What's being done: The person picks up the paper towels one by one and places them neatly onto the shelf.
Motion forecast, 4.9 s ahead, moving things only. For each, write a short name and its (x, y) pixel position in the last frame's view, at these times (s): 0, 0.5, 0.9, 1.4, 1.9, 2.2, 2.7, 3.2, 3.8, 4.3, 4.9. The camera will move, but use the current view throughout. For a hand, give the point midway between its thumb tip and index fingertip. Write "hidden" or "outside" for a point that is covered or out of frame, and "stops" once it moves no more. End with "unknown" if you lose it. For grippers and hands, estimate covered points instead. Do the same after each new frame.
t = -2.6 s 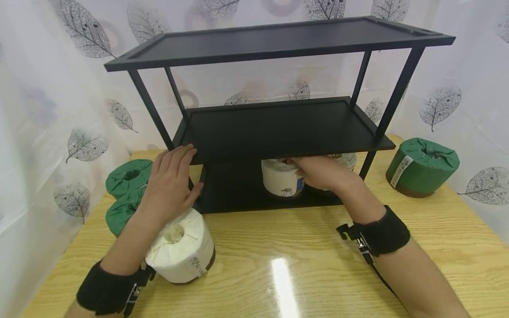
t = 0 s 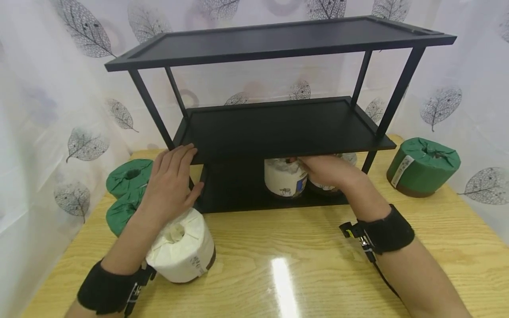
right hand: (291, 157) (293, 159) (288, 156) (286, 157) (280, 158) (281, 161) (298, 168) (304, 157) (295, 141) (293, 143) unknown

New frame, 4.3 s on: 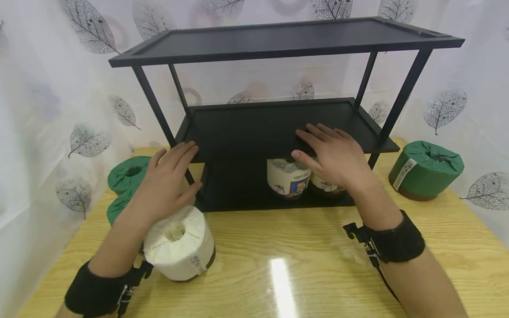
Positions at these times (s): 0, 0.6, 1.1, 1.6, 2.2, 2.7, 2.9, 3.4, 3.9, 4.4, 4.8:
white wrapped paper roll: (181, 244) (181, 244) (181, 244) (184, 242) (184, 238) (191, 235) (196, 228) (205, 213) (203, 202) (208, 194) (214, 197)
left hand: (197, 166) (193, 178) (202, 220) (198, 239) (203, 225) (209, 216) (214, 210) (214, 204) (213, 194) (214, 193) (219, 195)

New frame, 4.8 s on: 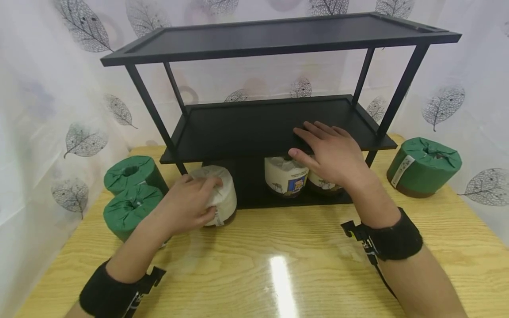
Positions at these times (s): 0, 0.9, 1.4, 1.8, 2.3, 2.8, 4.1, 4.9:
white wrapped paper roll: (211, 196) (210, 196) (211, 192) (214, 188) (221, 183) (222, 179) (227, 177) (227, 176)
left hand: (216, 194) (198, 207) (195, 203) (200, 200) (209, 195) (210, 193) (215, 186) (239, 173)

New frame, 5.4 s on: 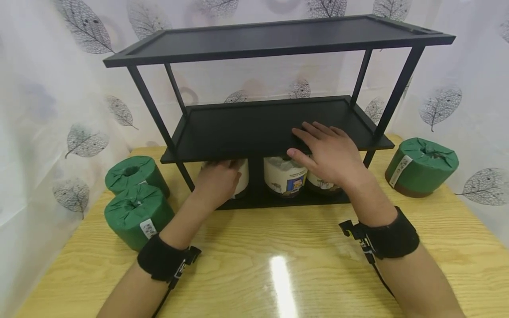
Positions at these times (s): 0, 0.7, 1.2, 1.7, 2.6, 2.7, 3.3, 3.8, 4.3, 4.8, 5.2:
left hand: (241, 165) (241, 164) (241, 165) (239, 166) (235, 170) (235, 169) (245, 165) (242, 164) (240, 167) (235, 167) (227, 168)

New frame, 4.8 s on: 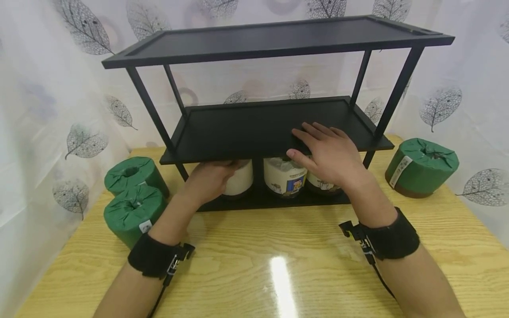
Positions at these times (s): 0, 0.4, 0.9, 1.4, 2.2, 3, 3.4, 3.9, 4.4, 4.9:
left hand: (235, 168) (226, 169) (226, 170) (238, 171) (230, 176) (242, 172) (245, 172) (240, 172) (237, 171) (234, 173)

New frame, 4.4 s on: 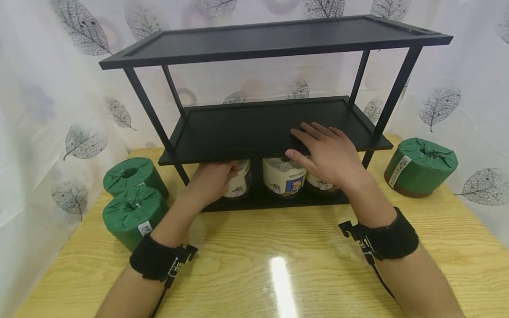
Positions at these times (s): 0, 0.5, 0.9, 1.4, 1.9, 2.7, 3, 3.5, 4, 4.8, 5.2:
left hand: (236, 172) (233, 173) (231, 174) (236, 173) (237, 172) (231, 178) (229, 178) (226, 177) (234, 172) (238, 172) (235, 175)

